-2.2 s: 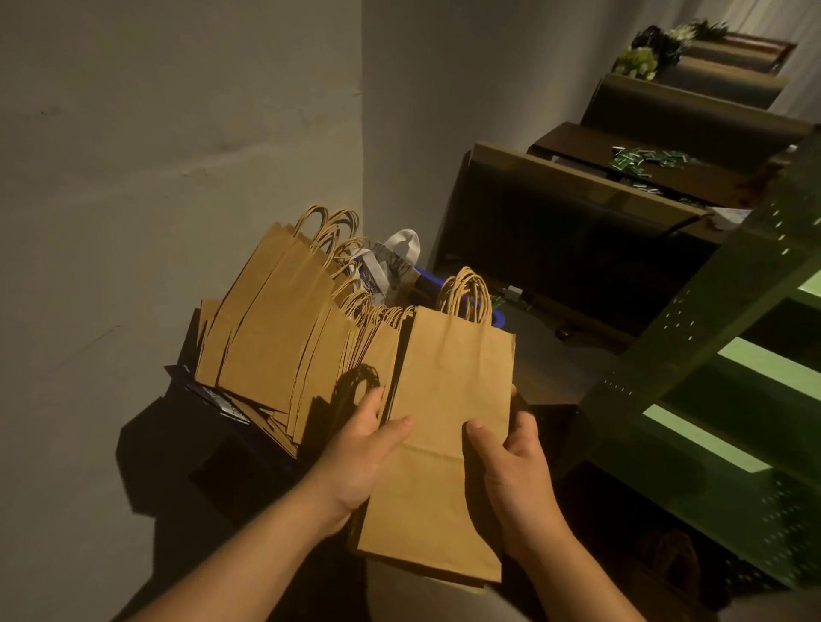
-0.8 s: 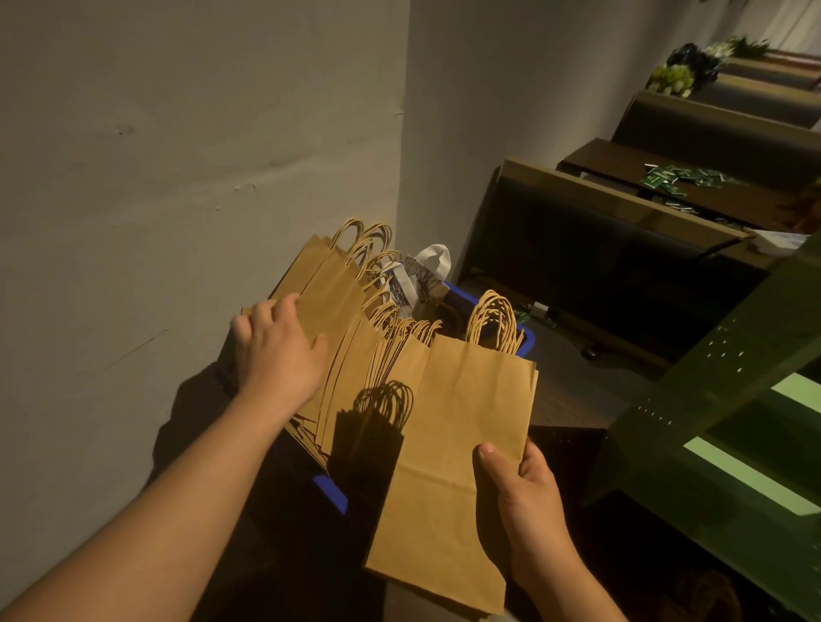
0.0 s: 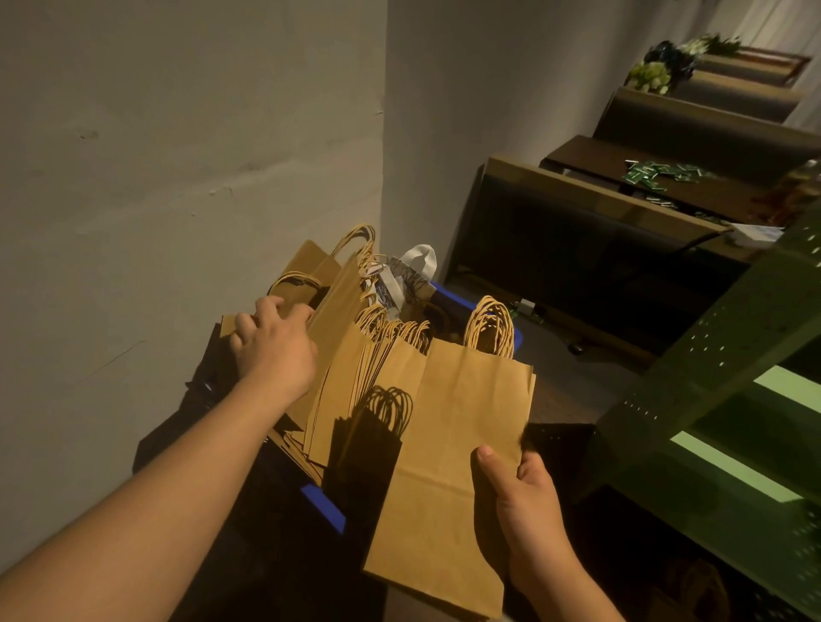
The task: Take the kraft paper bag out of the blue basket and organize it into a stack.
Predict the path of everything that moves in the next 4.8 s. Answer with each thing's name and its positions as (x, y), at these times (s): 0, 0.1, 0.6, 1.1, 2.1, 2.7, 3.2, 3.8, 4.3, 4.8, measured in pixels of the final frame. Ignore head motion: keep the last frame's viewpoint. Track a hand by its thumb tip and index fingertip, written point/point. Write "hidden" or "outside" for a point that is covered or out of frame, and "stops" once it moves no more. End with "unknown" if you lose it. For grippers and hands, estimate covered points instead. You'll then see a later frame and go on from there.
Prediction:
stack of narrow kraft paper bags: (453, 475) (456, 476) (474, 444) (470, 465) (464, 495) (462, 475) (464, 467) (471, 474) (473, 477) (478, 452)
small bunch of narrow kraft bags: (323, 333) (328, 334) (379, 356) (415, 411) hidden hidden hidden hidden hidden hidden
small bunch of narrow kraft bags: hidden hidden hidden (344, 378) (344, 378) (344, 378) (344, 378) (354, 373) (359, 378) (397, 374)
left hand: (310, 344)/(305, 310) (316, 344)/(307, 312) (363, 357)/(353, 323) (402, 418)/(394, 389) (459, 449)/(411, 402) (371, 372)/(369, 367) (370, 399)/(337, 386) (360, 402)/(337, 379) (336, 377)/(332, 350) (358, 374)/(353, 347)
right hand: (476, 446)/(490, 441) (479, 442)/(493, 441) (504, 420)/(505, 415) (505, 428)/(508, 416) (487, 458)/(487, 442) (487, 445)/(502, 444) (489, 434)/(497, 447) (497, 444)/(501, 442) (499, 449)/(502, 441) (504, 425)/(514, 413)

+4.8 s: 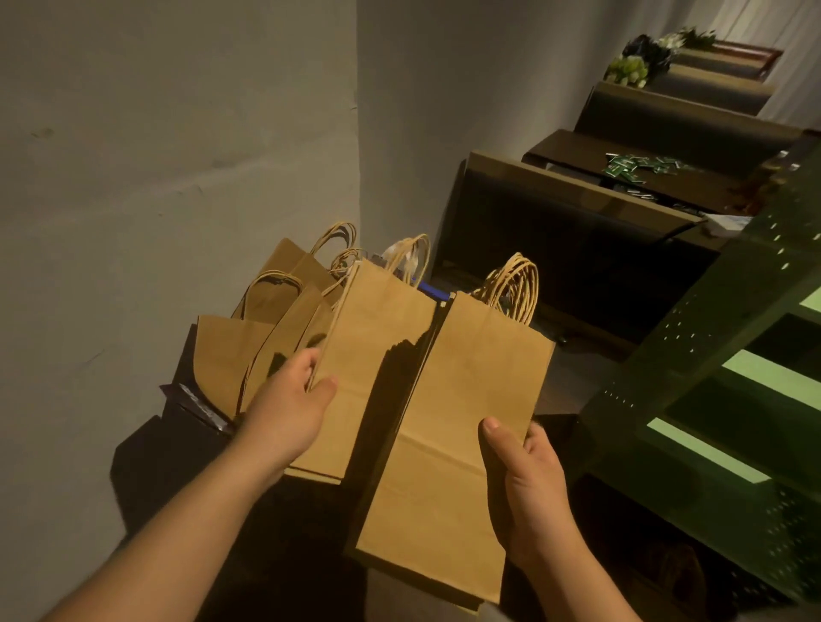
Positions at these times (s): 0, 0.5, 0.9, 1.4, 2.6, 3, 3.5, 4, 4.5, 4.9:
stack of narrow kraft paper bags: (457, 446) (448, 455) (452, 474) (452, 484) (446, 471) (448, 473) (450, 470) (448, 469) (455, 445) (455, 451)
small bunch of narrow kraft bags: (363, 372) (389, 436) hidden hidden hidden hidden hidden hidden hidden hidden
small bunch of narrow kraft bags: (280, 340) (280, 340) (280, 340) (280, 340) (280, 340) (280, 340) (339, 347) (354, 358) (427, 350) (444, 443)
left hand: (336, 372)/(331, 346) (377, 421)/(369, 396) (433, 433)/(390, 396) (451, 429)/(397, 393) (329, 363)/(294, 353) (333, 384)/(307, 358) (334, 385)/(309, 357) (329, 377)/(318, 353) (342, 373)/(340, 351) (392, 425)/(367, 392)
right hand: (481, 419)/(491, 406) (479, 424)/(489, 399) (480, 428)/(490, 415) (473, 447)/(484, 431) (471, 438)/(474, 430) (472, 440)/(476, 434) (474, 439)/(477, 439) (471, 434)/(476, 435) (479, 413)/(481, 411) (484, 419)/(491, 398)

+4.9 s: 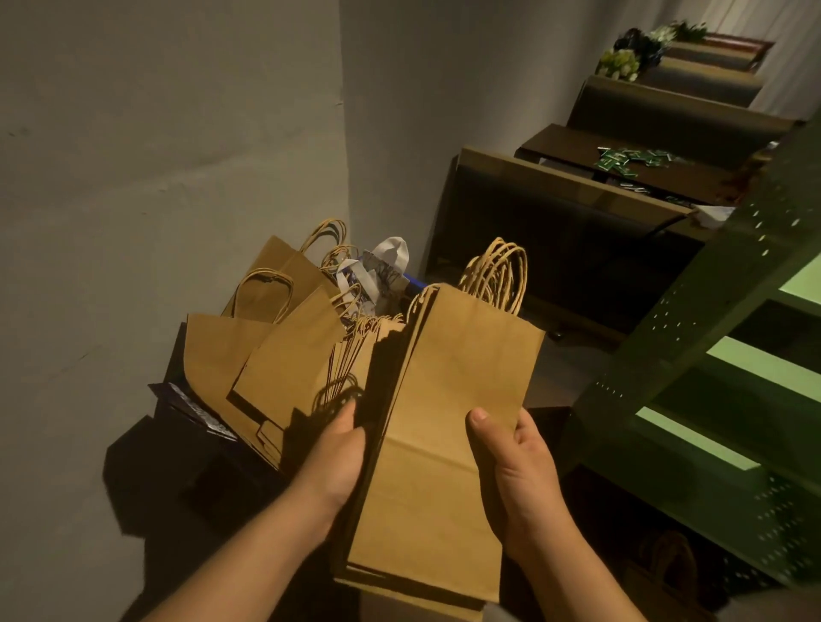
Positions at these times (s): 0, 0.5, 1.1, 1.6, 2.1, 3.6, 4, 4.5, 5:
stack of narrow kraft paper bags: (444, 444) (443, 466) (442, 480) (443, 481) (426, 474) (412, 456) (419, 453) stops
wide kraft paper bag: (219, 357) (219, 357) (219, 357) (219, 357) (219, 357) (228, 305) (209, 246) (303, 331) (313, 357)
left hand: (381, 420)/(357, 387) (373, 419)/(368, 405) (444, 434)/(395, 407) (441, 442)/(401, 396) (337, 364)/(344, 365) (199, 275)/(192, 256) (188, 205)/(191, 183) (282, 302)/(291, 297) (286, 361)/(274, 330)
right hand: (471, 411)/(479, 390) (471, 423)/(484, 403) (464, 437)/(479, 416) (459, 438)/(463, 428) (446, 429)/(457, 425) (428, 416)/(440, 427) (435, 413)/(450, 429) (430, 413)/(432, 431) (432, 415)/(431, 439)

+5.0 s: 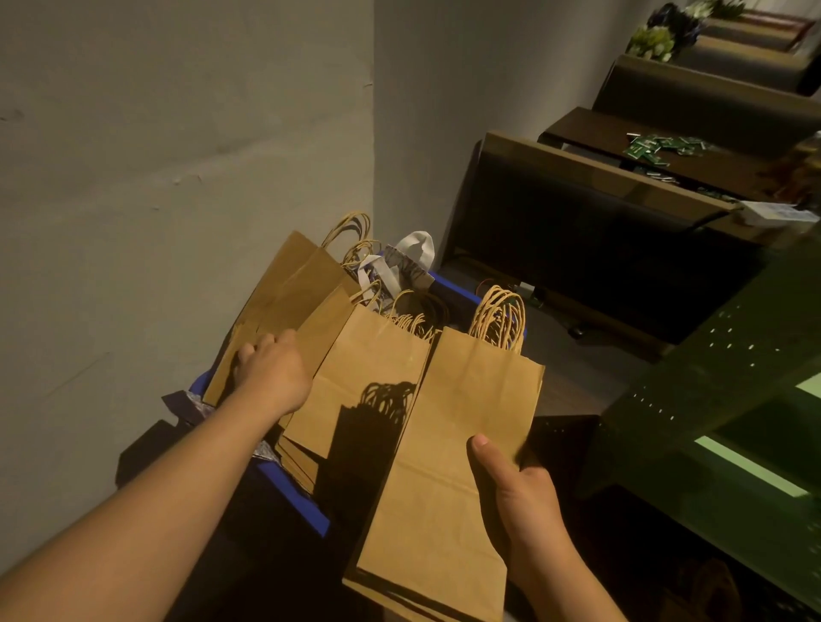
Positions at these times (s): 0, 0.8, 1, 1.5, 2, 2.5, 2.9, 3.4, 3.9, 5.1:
stack of narrow kraft paper bags: (452, 473) (449, 483) (448, 496) (454, 511) (486, 531) (544, 589) (565, 594) outside outside outside
narrow kraft paper bag: (301, 308) (301, 308) (309, 318) (315, 295) (384, 398) hidden hidden hidden hidden hidden
left hand: (306, 365)/(293, 331) (306, 361)/(305, 334) (310, 362)/(300, 347) (279, 300)/(271, 288) (380, 400)/(372, 364) (460, 428)/(420, 422) (518, 459)/(443, 429) (530, 511)/(499, 495) (565, 616)/(542, 593) outside/(525, 608)
right hand: (469, 438)/(466, 463) (469, 439)/(473, 459) (469, 442)/(486, 456) (477, 443)/(488, 452) (494, 437)/(501, 406) (504, 460)/(523, 436) (519, 489)/(537, 462) (542, 545)/(559, 536) outside outside

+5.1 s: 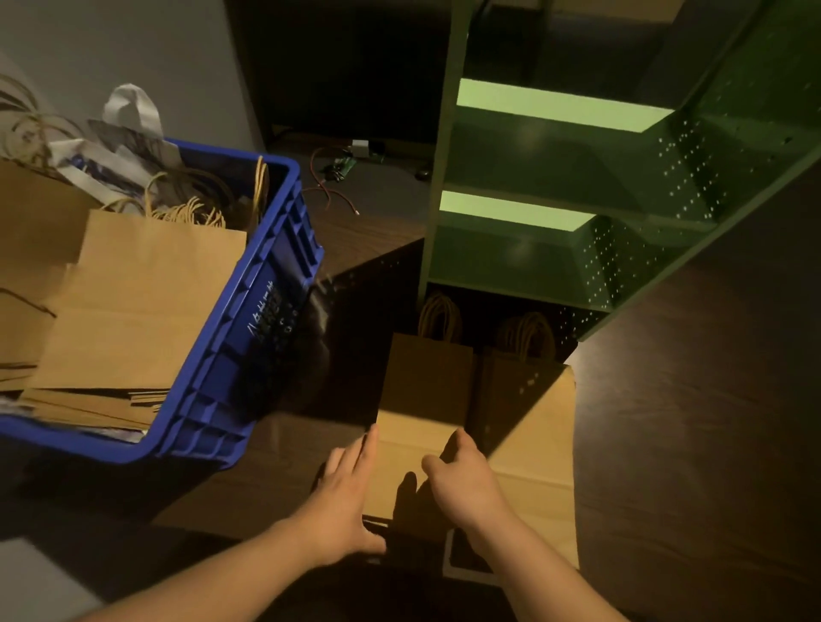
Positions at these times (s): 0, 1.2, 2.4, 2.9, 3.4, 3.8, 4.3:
stack of narrow kraft paper bags: (421, 432) (445, 432) (408, 436) (408, 436) (408, 436) (408, 436) hidden
wide kraft paper bag: (139, 304) (139, 304) (139, 304) (139, 304) (149, 297) (70, 252) outside
left hand: (393, 545)/(372, 418) (428, 422)/(404, 403) (349, 358)/(363, 356) (62, 257)/(63, 248) (96, 296)/(50, 289) (21, 260)/(17, 246) outside
right hand: (434, 450)/(467, 418) (465, 449)/(489, 428) (399, 376)/(419, 347) (274, 320)/(269, 303) (269, 312)/(275, 290) (250, 303)/(247, 287) (157, 211)/(212, 198)

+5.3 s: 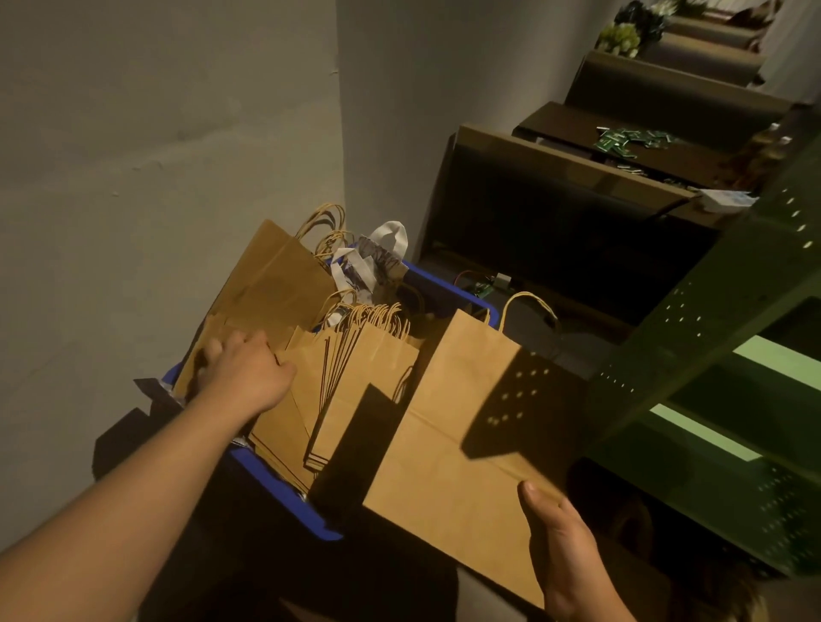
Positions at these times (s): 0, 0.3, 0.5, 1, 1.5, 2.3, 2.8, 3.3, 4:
wide kraft paper bag: (475, 455) (465, 455) (458, 459) (441, 459) (420, 427) (426, 449) (427, 489) (422, 486) (425, 466)
bunch of wide kraft paper bags: (263, 301) (263, 301) (278, 300) (285, 306) (232, 235) (310, 411) (322, 475) (346, 422) (334, 469)
left hand: (290, 363)/(259, 337) (283, 349)/(232, 297) (266, 340)/(227, 291) (250, 329)/(238, 321) (179, 246)/(163, 236) (324, 428)/(302, 375) (335, 439)/(324, 404) (383, 443)/(340, 397) (251, 308)/(234, 278)
right hand: (510, 485)/(519, 479) (513, 487)/(516, 465) (506, 490)/(511, 464) (492, 493)/(491, 462) (483, 448)/(478, 430) (494, 460)/(485, 444) (490, 510)/(495, 477) (480, 508)/(477, 481) (469, 487)/(484, 453)

